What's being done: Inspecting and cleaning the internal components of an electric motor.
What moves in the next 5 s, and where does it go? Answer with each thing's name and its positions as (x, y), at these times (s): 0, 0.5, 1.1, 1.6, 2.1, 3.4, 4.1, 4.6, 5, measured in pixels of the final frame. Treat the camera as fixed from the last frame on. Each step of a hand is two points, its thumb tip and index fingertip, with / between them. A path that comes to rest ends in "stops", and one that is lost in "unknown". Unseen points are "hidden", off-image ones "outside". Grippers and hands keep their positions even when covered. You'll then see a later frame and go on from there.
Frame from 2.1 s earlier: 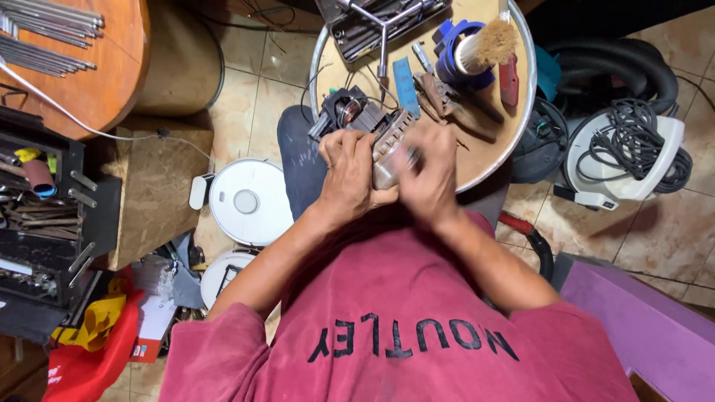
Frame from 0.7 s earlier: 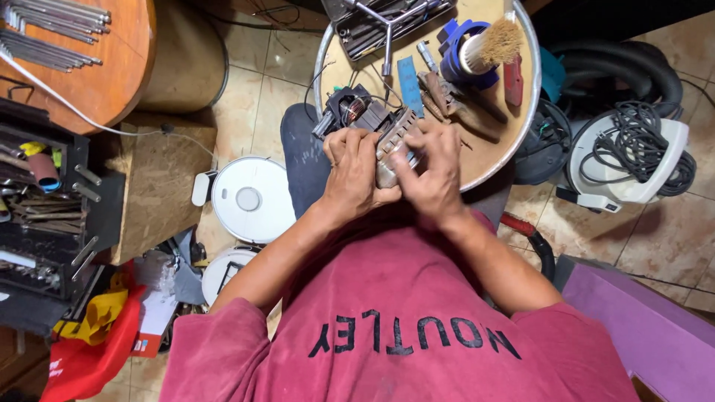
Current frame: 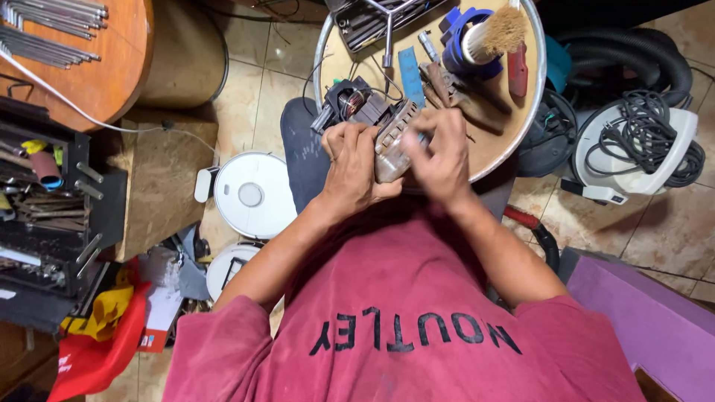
electric motor with round metal fan housing: (373, 126) (375, 127) (375, 126) (375, 127) (375, 127) (374, 130) (379, 128) (389, 113) (388, 118)
small folded piece of blue-backed sandpaper: (423, 138) (421, 143) (425, 135) (397, 169) (434, 123) (435, 119) (438, 129) (456, 118) (452, 127)
right hand: (403, 136)/(419, 130) (404, 135)/(413, 134) (409, 127)/(418, 123) (380, 166)/(391, 157) (423, 116)/(426, 116) (423, 115)/(428, 101) (456, 112)/(446, 103) (479, 104)/(467, 95) (472, 110)/(462, 97)

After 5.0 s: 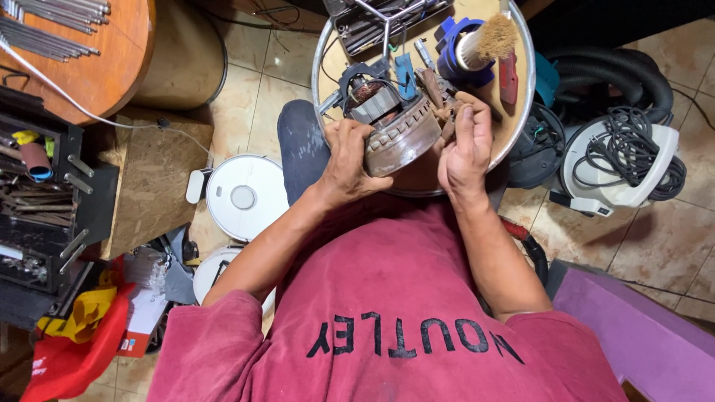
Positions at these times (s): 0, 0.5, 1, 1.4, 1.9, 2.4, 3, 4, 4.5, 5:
electric motor with round metal fan housing: (385, 116) (376, 123) (365, 116) (368, 117) (371, 118) (375, 117) (377, 117) stops
small folded piece of blue-backed sandpaper: (449, 125) (447, 123) (428, 111) (425, 117) (402, 137) (387, 159) (388, 164) (427, 146) (428, 140) (429, 134)
left hand: (392, 180)/(374, 134) (381, 193)/(359, 143) (364, 172)/(340, 126) (389, 176)/(360, 119) (397, 174)/(372, 121) (398, 156)/(391, 110) (406, 160)/(392, 115) (411, 176)/(401, 116) (397, 160)/(399, 116) (410, 173)/(397, 117)
right hand: (468, 109)/(459, 96) (473, 111)/(463, 100) (440, 96)/(422, 92) (440, 110)/(423, 102) (400, 130)/(410, 117) (386, 145)/(391, 144) (389, 145)/(396, 148) (409, 134)/(412, 143) (387, 154)/(396, 159) (412, 126)/(420, 127)

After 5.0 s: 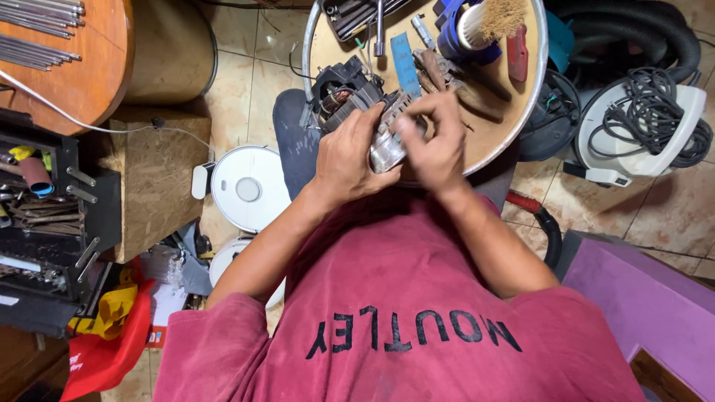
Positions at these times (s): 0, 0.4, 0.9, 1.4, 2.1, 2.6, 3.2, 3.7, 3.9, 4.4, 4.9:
small folded piece of blue-backed sandpaper: (419, 125) (415, 126) (411, 127) (382, 164) (432, 118) (378, 168) (381, 170) (418, 127) (421, 157) (420, 162) (428, 135)
right hand: (400, 117)/(409, 118) (376, 150)/(382, 149) (406, 112)/(414, 115) (382, 154)/(390, 152) (420, 109)/(424, 114) (379, 161)/(385, 160) (383, 164)/(389, 161) (418, 127)/(421, 134) (401, 145)/(409, 153) (402, 147)/(409, 155) (425, 126)/(428, 134)

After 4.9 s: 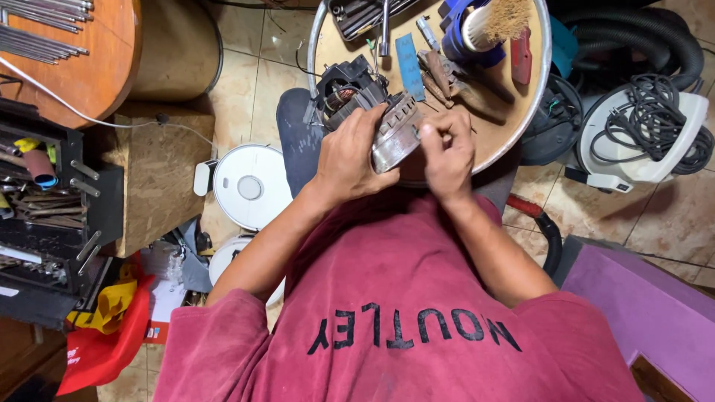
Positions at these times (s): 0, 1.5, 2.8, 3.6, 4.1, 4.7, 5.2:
electric motor with round metal fan housing: (371, 113) (371, 115) (356, 112) (355, 111) (359, 113) (364, 112) (376, 107)
small folded piece of blue-backed sandpaper: (430, 135) (424, 121) (394, 108) (378, 116) (386, 119) (395, 122) (462, 122)
left hand: (398, 169)/(387, 107) (396, 172)/(385, 108) (386, 137)/(380, 95) (381, 131)/(371, 128) (377, 136)/(371, 130) (393, 146)/(385, 127) (394, 162)/(379, 107)
right hand: (427, 125)/(430, 134) (417, 112)/(421, 117) (401, 113)/(404, 97) (386, 104)/(381, 101) (467, 45)/(464, 59) (410, 108)/(406, 110) (460, 107)/(462, 88)

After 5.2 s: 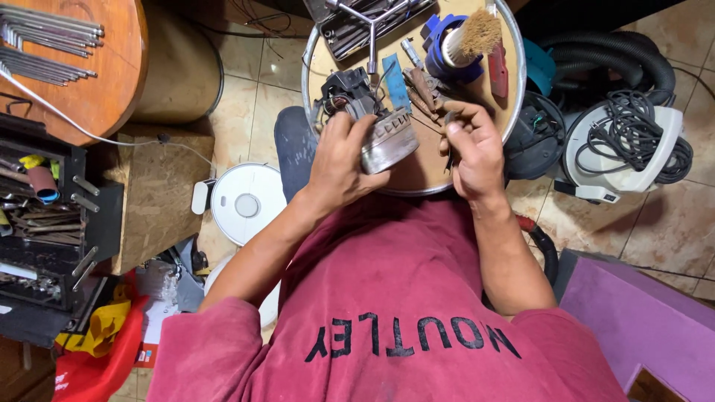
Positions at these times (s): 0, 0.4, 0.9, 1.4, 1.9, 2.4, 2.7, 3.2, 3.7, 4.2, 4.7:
small folded piece of blue-backed sandpaper: (451, 134) (437, 125) (417, 129) (393, 143) (391, 148) (401, 154) (407, 157) (413, 148) (419, 139) (425, 133) hidden
left hand: (388, 172)/(374, 120) (386, 176)/(362, 122) (384, 175)/(356, 123) (384, 169)/(356, 119) (398, 167)/(373, 126) (390, 161)/(373, 126) (389, 159)/(376, 126) (391, 155)/(376, 127) (406, 170)/(376, 130) (404, 172)/(376, 133) (387, 164)/(375, 130)
right hand: (449, 120)/(451, 103) (433, 133)/(433, 107) (414, 122)/(414, 119) (405, 147)/(393, 128) (392, 153)/(388, 139) (381, 150)/(386, 141) (386, 144)/(388, 148) (377, 151)/(379, 153) (401, 128)/(402, 134) (403, 122)/(409, 132) (377, 160)/(385, 154)

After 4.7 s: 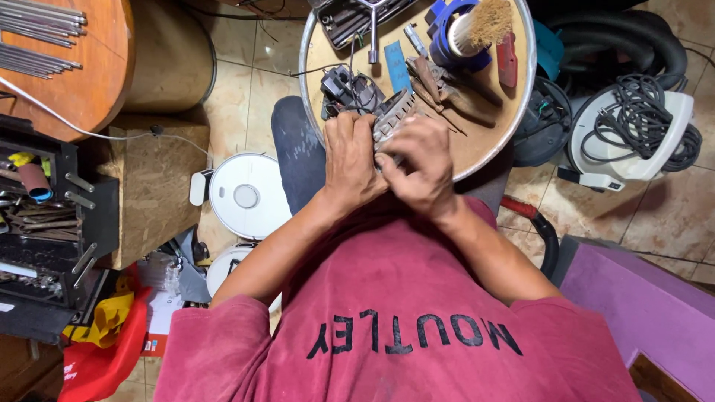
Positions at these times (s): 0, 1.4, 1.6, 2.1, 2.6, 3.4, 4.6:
small folded piece of blue-backed sandpaper: hidden (403, 139) (395, 159) (400, 152) (404, 135) (381, 167) (391, 172)
left hand: (386, 159)/(374, 124) (402, 172)/(379, 121) (400, 168)/(376, 123) (390, 162)/(375, 120) (396, 171)/(375, 121) (394, 159)/(373, 123) (399, 159)/(371, 121)
right hand: (376, 156)/(384, 149) (408, 123)/(414, 124) (396, 135)/(404, 133) (376, 159)/(381, 155) (408, 122)/(413, 127) (386, 146)/(400, 154) (396, 159)/(403, 159)

